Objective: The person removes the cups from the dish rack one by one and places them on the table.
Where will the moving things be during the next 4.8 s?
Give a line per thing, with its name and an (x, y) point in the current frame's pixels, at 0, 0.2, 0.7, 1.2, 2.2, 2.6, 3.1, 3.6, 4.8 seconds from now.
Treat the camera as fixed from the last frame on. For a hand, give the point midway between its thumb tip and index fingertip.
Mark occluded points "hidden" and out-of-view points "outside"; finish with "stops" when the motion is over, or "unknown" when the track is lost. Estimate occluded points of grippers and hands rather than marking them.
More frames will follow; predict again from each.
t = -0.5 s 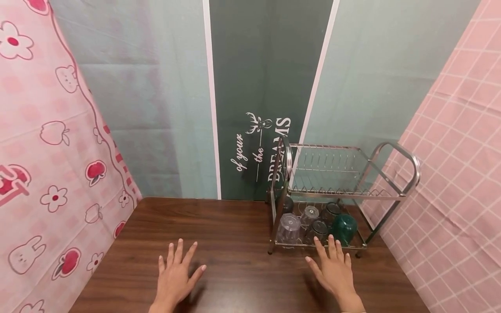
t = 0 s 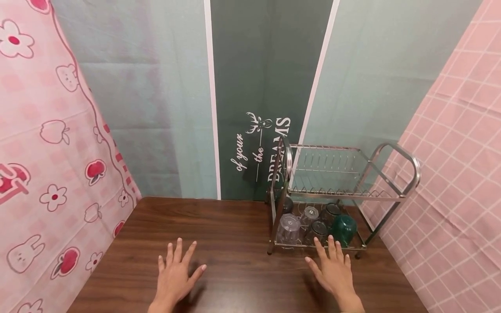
left hand: (203, 257) (201, 257) (200, 266) (211, 268) (234, 260) (240, 255) (248, 255) (251, 256) (251, 250)
right hand: (318, 252) (316, 254) (315, 259) (310, 259) (298, 239) (294, 227) (288, 225) (288, 226) (296, 223)

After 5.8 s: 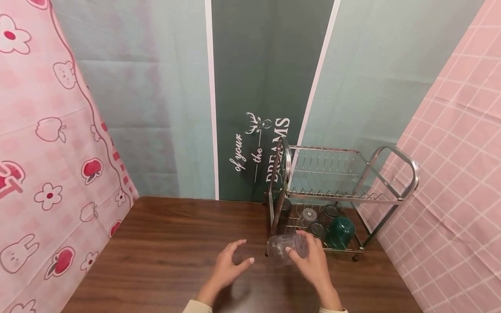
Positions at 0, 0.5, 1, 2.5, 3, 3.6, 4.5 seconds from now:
wide clear plastic cup: (286, 249) (278, 251) (271, 251) (253, 247) (248, 241) (244, 235) (246, 225)
left hand: (254, 253) (254, 249) (252, 243) (252, 238) (250, 233) (250, 226) (255, 218)
right hand: (298, 243) (293, 247) (288, 249) (281, 249) (284, 244) (286, 233) (286, 214)

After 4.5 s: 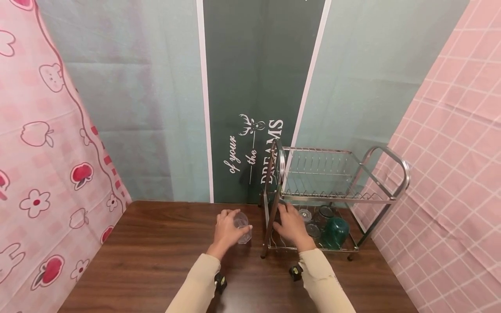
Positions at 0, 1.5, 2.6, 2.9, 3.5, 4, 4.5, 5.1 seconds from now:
dark brown cup: (279, 209) (279, 209) (280, 210) (281, 209) (283, 212) (285, 221) (286, 231) (284, 245)
left hand: (250, 221) (259, 223) (257, 221) (257, 223) (255, 234) (254, 239) (258, 242) (259, 248)
right hand: (281, 216) (278, 209) (280, 209) (283, 204) (288, 212) (292, 217) (296, 227) (294, 240)

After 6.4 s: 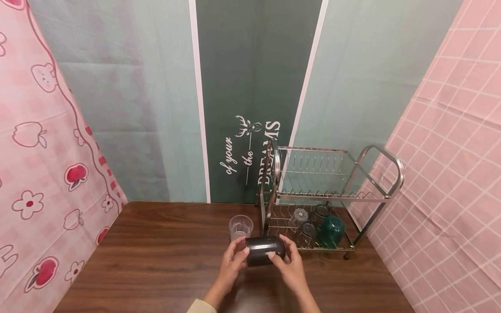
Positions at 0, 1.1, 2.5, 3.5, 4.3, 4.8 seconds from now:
dark brown cup: (264, 250) (250, 247) (212, 239) (213, 232) (219, 227) (221, 227)
left hand: (251, 247) (239, 242) (211, 235) (219, 228) (226, 222) (227, 223)
right hand: (280, 246) (281, 252) (300, 237) (306, 227) stops

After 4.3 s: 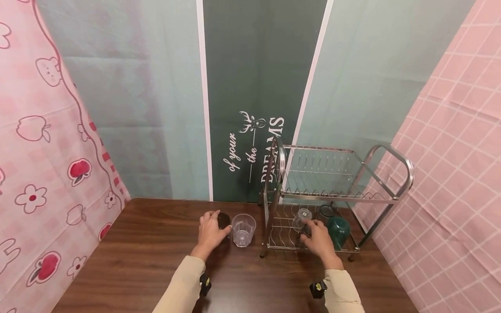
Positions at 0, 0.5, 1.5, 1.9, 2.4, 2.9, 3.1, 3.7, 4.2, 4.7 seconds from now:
smoky gray glass: (305, 234) (306, 235) (302, 230) (296, 236) (284, 245) (276, 252) (271, 252) (256, 258) (251, 259) (234, 250)
left hand: (228, 221) (229, 222) (233, 234) (238, 241) (246, 249) (251, 250) (252, 250) (254, 255) (249, 254) (235, 244)
right hand: (309, 230) (310, 231) (304, 228) (298, 235) (289, 244) (288, 247) (285, 248) (272, 254) (273, 255) (276, 259)

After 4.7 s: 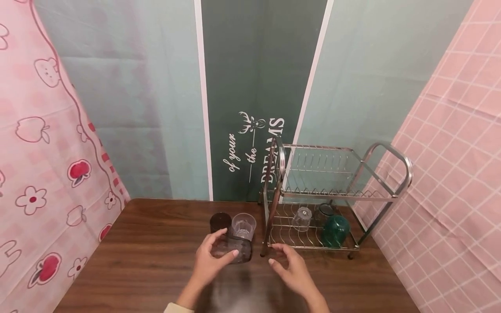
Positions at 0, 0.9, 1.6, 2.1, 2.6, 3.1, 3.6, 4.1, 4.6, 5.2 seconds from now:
smoky gray glass: (234, 249) (203, 240) (198, 233) (198, 234) (200, 232) stops
left hand: (235, 243) (211, 235) (206, 230) (205, 231) (208, 229) (210, 229) (209, 230) (209, 229) (210, 229) (213, 238)
right hand: (276, 257) (294, 243) (300, 231) (304, 220) (303, 215) (304, 214) (306, 216) (306, 216) (308, 214) (306, 220)

